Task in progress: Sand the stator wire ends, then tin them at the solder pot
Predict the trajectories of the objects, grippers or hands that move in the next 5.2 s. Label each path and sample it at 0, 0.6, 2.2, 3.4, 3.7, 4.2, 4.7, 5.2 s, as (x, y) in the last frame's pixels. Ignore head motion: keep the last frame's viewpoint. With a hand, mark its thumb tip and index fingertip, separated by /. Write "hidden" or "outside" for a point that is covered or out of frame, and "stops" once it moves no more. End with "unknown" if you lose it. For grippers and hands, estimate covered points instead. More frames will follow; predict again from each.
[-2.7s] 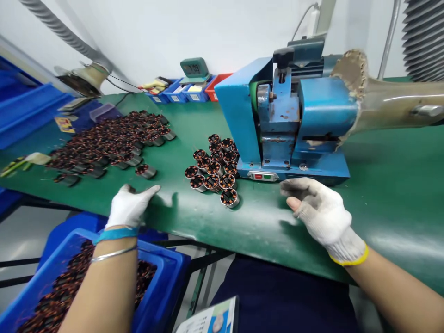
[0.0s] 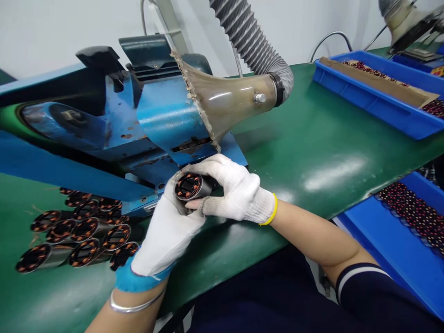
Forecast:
copper-wound stator in metal shell: (192, 189) (191, 186) (192, 201) (188, 155) (189, 158) (200, 194) (190, 174) (189, 159)
left hand: (219, 202)/(193, 170) (214, 192)/(193, 172) (210, 197)/(185, 185) (199, 165)/(187, 156) (202, 166)/(190, 157) (218, 193)/(191, 182) (207, 180)/(182, 167) (208, 160)/(182, 161)
right hand: (184, 211)/(180, 174) (199, 176)/(193, 159) (197, 179)/(208, 177) (180, 170)/(177, 161) (172, 174)/(179, 161) (199, 178)/(204, 181) (169, 192)/(185, 163) (178, 164)/(187, 153)

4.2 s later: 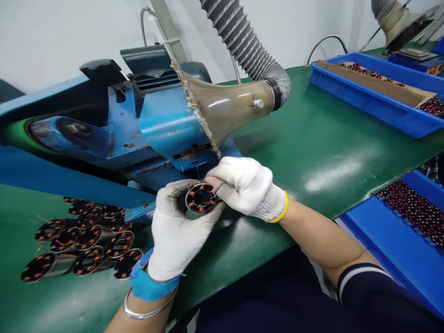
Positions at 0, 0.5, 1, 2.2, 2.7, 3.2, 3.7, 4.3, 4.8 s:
copper-wound stator in metal shell: (202, 199) (191, 179) (191, 165) outside stops
copper-wound stator in metal shell: (45, 266) (45, 266) (45, 266) (57, 258) (164, 240) (188, 180) (187, 163) (187, 196) (175, 196)
left hand: (220, 197)/(193, 188) (209, 185)/(184, 174) (209, 165)/(183, 167) (84, 254)/(54, 253) (178, 240)/(164, 218) (212, 185)/(192, 172) unknown
right hand: (200, 184)/(206, 186) (172, 199)/(187, 169) (180, 171)/(188, 160) (187, 224)/(182, 212) (169, 242)/(176, 222) (171, 220)/(190, 169) (164, 187)/(187, 168) (181, 227)/(192, 187) (204, 162)/(220, 171)

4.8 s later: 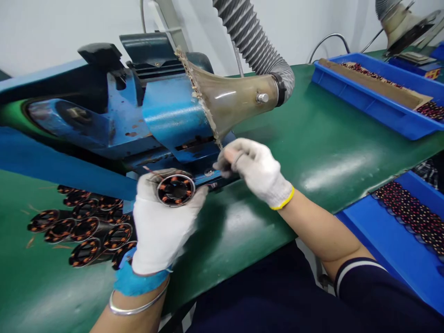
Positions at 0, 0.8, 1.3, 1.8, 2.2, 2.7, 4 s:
copper-wound stator in metal shell: (176, 189) (191, 181) (187, 159) (187, 156) (192, 196) (183, 168) outside
left hand: (204, 184)/(177, 177) (217, 180)/(184, 167) (216, 159)/(188, 153) (216, 160)/(186, 157) (220, 186)/(189, 185) (209, 172)/(186, 163) outside
right hand: (208, 154)/(223, 165) (177, 208)/(195, 169) (170, 175)/(188, 161) (178, 178)/(193, 158) (197, 182)/(205, 179) (168, 193)/(186, 159) (182, 228)/(184, 198)

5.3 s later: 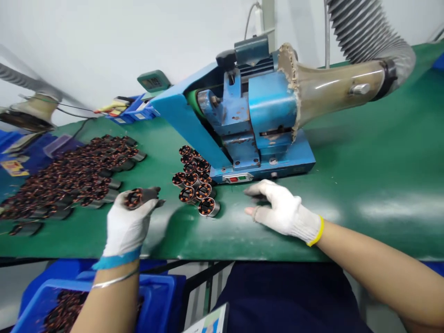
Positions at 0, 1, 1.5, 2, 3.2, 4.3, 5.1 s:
copper-wound stator in metal shell: (141, 197) (236, 173) (258, 169) (267, 147) (260, 169) (258, 169) (267, 143)
left hand: (162, 192)/(142, 193) (250, 185)/(234, 158) (271, 181)/(249, 158) (277, 157)/(259, 143) unknown
right hand: (243, 211)/(243, 195) (265, 172)/(265, 177) (252, 181)/(264, 159) (245, 157)/(257, 152) (260, 179)/(254, 160) (257, 171)/(269, 149) (253, 153)/(263, 156)

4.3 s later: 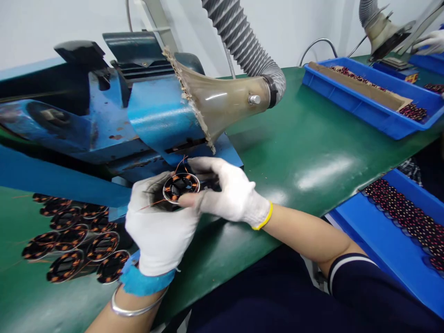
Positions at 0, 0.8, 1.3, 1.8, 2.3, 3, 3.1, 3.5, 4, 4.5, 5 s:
copper-wound stator in metal shell: (181, 189) (196, 158) (192, 187) (191, 190) (186, 192) (201, 191) (200, 192) (183, 176) (188, 163) (187, 179) outside
left hand: (203, 189)/(171, 175) (195, 164)/(179, 154) (211, 188)/(172, 176) (205, 198)/(185, 175) (202, 198)/(179, 177) (210, 196)/(183, 178) (211, 196)/(185, 181) (196, 176)/(160, 171) (197, 162)/(164, 163) (202, 176)/(170, 170) outside
right hand: (169, 196)/(187, 163) (156, 176)/(176, 174) (176, 211)/(181, 175) (208, 178)/(195, 168) (211, 179)/(190, 160) (195, 171)/(197, 174) (202, 159)/(207, 162) (162, 179)/(177, 165) unknown

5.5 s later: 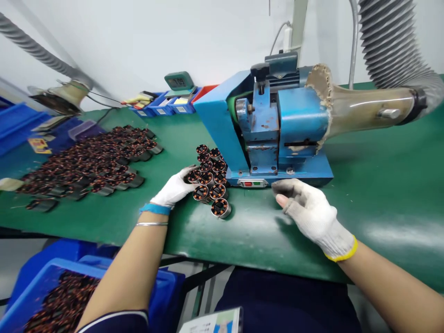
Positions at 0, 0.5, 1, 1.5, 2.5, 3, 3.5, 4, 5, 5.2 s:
copper-wound stator in metal shell: (206, 181) (220, 186) (277, 184) (284, 163) (285, 183) (293, 157) (280, 184) (286, 183) (282, 189) (280, 186)
right hand: (272, 198)/(272, 188) (251, 219)/(252, 195) (262, 208)/(274, 163) (267, 174)/(276, 158) (309, 155)/(311, 158) (274, 162)/(281, 157) (268, 204)/(274, 169) (288, 174)/(292, 181) (302, 160)/(308, 165) (291, 168)/(303, 167)

